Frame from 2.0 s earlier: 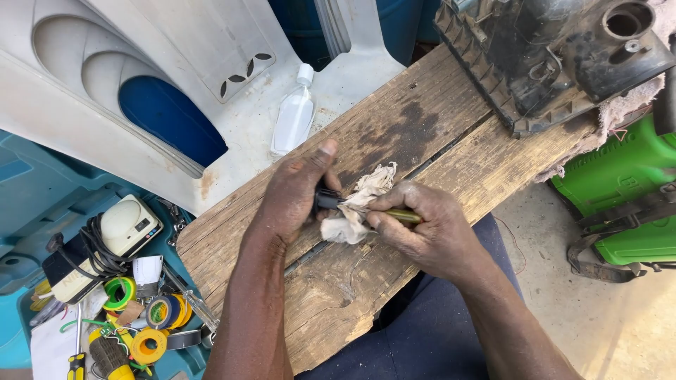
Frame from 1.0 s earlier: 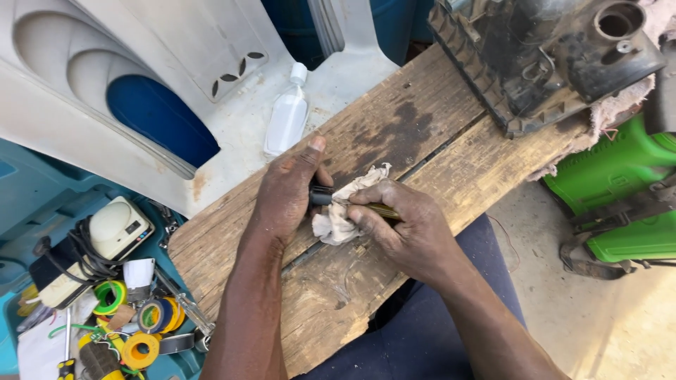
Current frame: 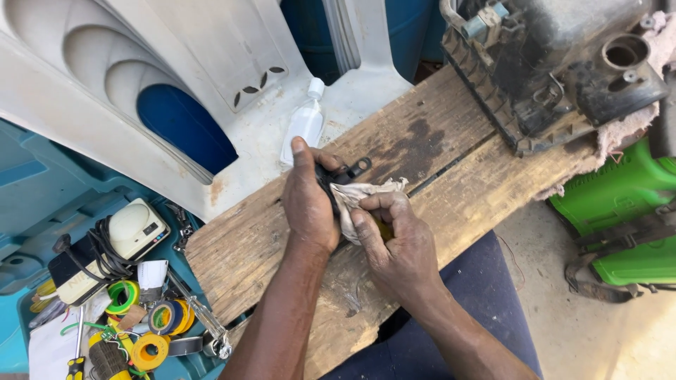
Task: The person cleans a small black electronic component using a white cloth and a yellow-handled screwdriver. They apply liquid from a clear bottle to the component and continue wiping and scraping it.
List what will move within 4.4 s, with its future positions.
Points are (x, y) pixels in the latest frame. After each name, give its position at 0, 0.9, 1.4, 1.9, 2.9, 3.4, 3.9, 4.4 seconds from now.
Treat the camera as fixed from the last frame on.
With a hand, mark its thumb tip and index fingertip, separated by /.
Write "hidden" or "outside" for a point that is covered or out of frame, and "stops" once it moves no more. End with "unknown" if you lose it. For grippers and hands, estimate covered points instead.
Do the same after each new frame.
ragged white cloth: (354, 201) (364, 194) (362, 216) (350, 225) (350, 225) (350, 225) (350, 225) (346, 213)
small yellow screwdriver with red cap: (383, 228) (381, 234) (385, 219) (388, 204) (370, 196) (380, 196) (382, 197) (372, 224)
left hand: (292, 144)/(338, 167) (323, 168)/(337, 154) (326, 165)/(332, 150) (274, 149)/(316, 151) (289, 153)/(322, 157) (293, 152)/(327, 157) (293, 155)/(325, 156) (282, 147)/(321, 158)
right hand: (355, 215)/(363, 203) (358, 216)/(364, 215) (371, 210)/(373, 201) (391, 211)/(384, 193) (362, 192)/(368, 185) (382, 191)/(377, 189) (388, 194)/(375, 194) (354, 235)/(359, 221)

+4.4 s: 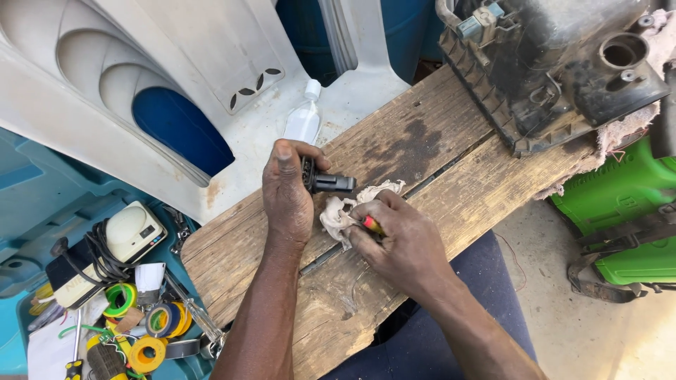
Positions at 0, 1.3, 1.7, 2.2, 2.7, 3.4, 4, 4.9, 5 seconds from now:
small black electronic sensor: (325, 182) (327, 194) (326, 201) (309, 192) (316, 198) (325, 206) (323, 197) (324, 204) (323, 205)
ragged white cloth: (343, 213) (352, 238) (351, 239) (331, 246) (327, 255) (344, 250) stops
small yellow screwdriver with red cap: (371, 224) (385, 194) (379, 200) (370, 213) (367, 221) (394, 204) (379, 213) (378, 218) (385, 210)
left hand: (278, 147)/(319, 158) (276, 159)/(324, 180) (259, 159)/(315, 185) (235, 163)/(310, 176) (257, 155)/(320, 182) (266, 152)/(322, 182) (262, 152)/(321, 178) (265, 152)/(323, 183) (263, 154)/(321, 185)
right hand: (353, 235)/(357, 221) (342, 201)/(353, 206) (342, 201)/(345, 216) (328, 203)/(334, 191) (337, 216)/(339, 211) (410, 192)/(389, 197) (392, 203)/(375, 205) (379, 210)/(366, 214) (386, 204)/(372, 206)

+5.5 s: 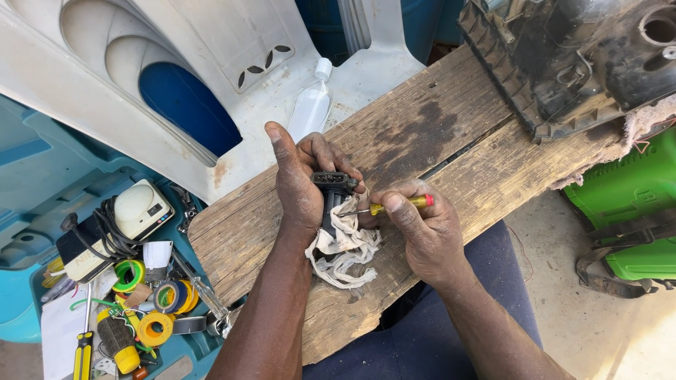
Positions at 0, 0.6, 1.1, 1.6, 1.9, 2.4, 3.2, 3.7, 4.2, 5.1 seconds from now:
small black electronic sensor: (332, 191) (328, 186) (334, 190) (331, 189) (322, 181) (318, 176) (324, 179) (346, 177) (329, 178) (339, 187)
small yellow screwdriver with red cap: (391, 206) (394, 209) (389, 201) (391, 204) (393, 211) hidden hidden (379, 186) (374, 199) (390, 194)
left hand: (267, 136)/(332, 170) (267, 134)/(330, 167) (282, 134)/(336, 171) (269, 133)/(328, 168) (242, 147)/(308, 166) (249, 133)/(314, 162) (264, 133)/(333, 158) (319, 124)/(353, 174) (263, 132)/(334, 155) (286, 130)/(346, 155)
right hand: (385, 200)/(373, 199) (371, 210)/(366, 196) (380, 199)/(367, 193) (379, 203)/(365, 197) (376, 203)/(369, 193) (359, 200)/(351, 183) (371, 189)/(355, 176) (367, 193)/(350, 197) (360, 206)/(361, 186) (352, 180)/(369, 175)

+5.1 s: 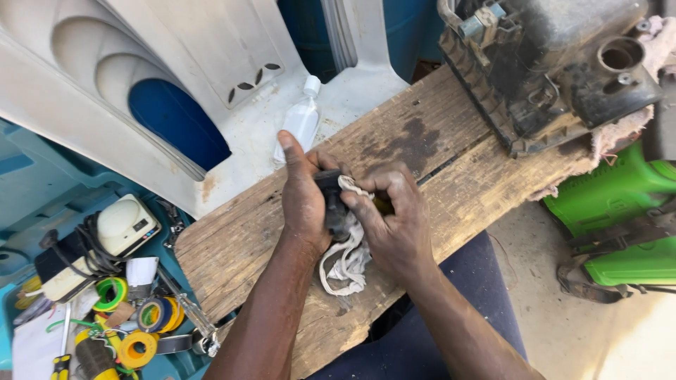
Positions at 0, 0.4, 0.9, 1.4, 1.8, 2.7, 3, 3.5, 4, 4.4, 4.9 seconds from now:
small black electronic sensor: (332, 196) (342, 193) (337, 190) (328, 186) (326, 176) (352, 159) (357, 163) (328, 180) (322, 173) (308, 174) (319, 176)
ragged white cloth: (349, 249) (356, 241) (351, 245) (344, 232) (341, 225) (339, 242) (348, 237) (348, 239) (340, 251) stops
small yellow screwdriver with red cap: (381, 204) (387, 202) (380, 190) (378, 204) (369, 202) (375, 206) (389, 208) (379, 212) (368, 216) stops
left hand: (280, 140)/(339, 165) (290, 144)/(343, 172) (305, 133)/(344, 160) (300, 136)/(334, 160) (280, 145)/(330, 154) (314, 140)/(334, 151) (319, 142)/(341, 157) (284, 136)/(326, 168) (264, 144)/(316, 163) (243, 141)/(306, 158) (254, 140)/(318, 161)
right hand: (344, 190)/(361, 185) (358, 189)/(372, 193) (350, 178)/(360, 176) (348, 191)/(361, 187) (350, 184)/(355, 186) (350, 183)/(352, 177) (365, 184)/(366, 178) (383, 206)/(388, 196) (335, 206)/(344, 191) (365, 198)/(358, 189) (349, 210)/(352, 197)

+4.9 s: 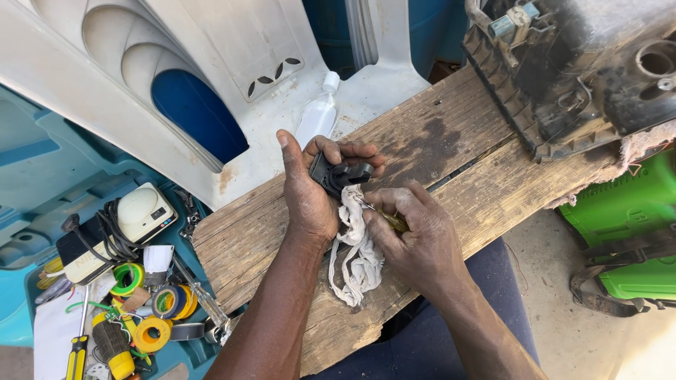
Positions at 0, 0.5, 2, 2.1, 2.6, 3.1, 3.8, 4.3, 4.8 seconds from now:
small yellow screwdriver with red cap: (389, 218) (386, 218) (379, 230) (390, 218) (379, 227) (390, 222) (403, 211) stops
left hand: (274, 137)/(337, 160) (277, 140)/(347, 154) (282, 139)/(336, 155) (284, 137)/(337, 156) (280, 141)/(329, 151) (264, 140)/(330, 151) (281, 132)/(348, 156) (286, 130)/(351, 157) (274, 135)/(341, 154)
right hand: (365, 209)/(369, 197) (365, 211)/(367, 198) (359, 218)/(353, 209) (364, 211)/(360, 202) (357, 214)/(356, 201) (368, 206)/(367, 193) (376, 199)/(372, 188) (386, 204)/(377, 203) (379, 202)/(390, 189)

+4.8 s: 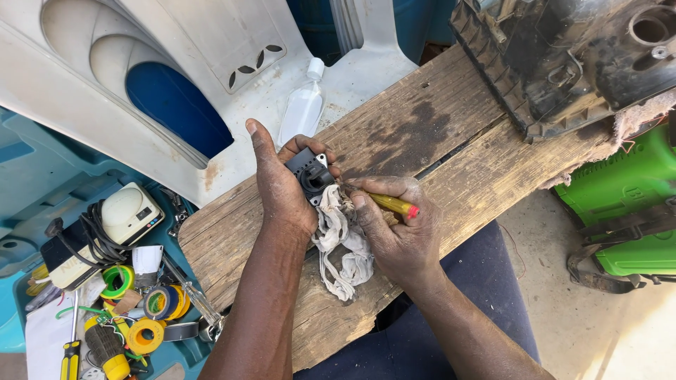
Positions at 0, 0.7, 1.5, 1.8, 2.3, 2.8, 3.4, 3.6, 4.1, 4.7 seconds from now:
small black electronic sensor: (312, 175) (312, 174) (312, 174) (308, 173) (309, 176) (300, 174) (279, 193) (289, 202) (318, 182) (329, 180)
ragged white cloth: (339, 241) (339, 242) (343, 241) (339, 242) (338, 242) (337, 241) (335, 245) (344, 241) (353, 235) (352, 240)
small yellow screwdriver with red cap: (387, 202) (374, 210) (395, 200) (386, 218) (381, 214) (400, 223) (371, 209) (413, 192) (427, 183) (431, 193)
left hand: (246, 131)/(320, 148) (245, 134)/(318, 151) (244, 134)/(318, 150) (238, 130)/(316, 146) (241, 130)/(318, 148) (227, 133)/(306, 147) (191, 146)/(283, 162) (212, 141)/(301, 183) (251, 131)/(325, 158) (260, 135)/(330, 155)
right hand: (358, 196)/(369, 182) (346, 202)/(353, 195) (364, 190)/(373, 186) (354, 206)/(362, 201) (353, 203)/(358, 194) (366, 209)/(364, 204) (346, 202)/(345, 200) (377, 186)/(389, 179) (388, 180)/(404, 170) (409, 184)/(398, 164)

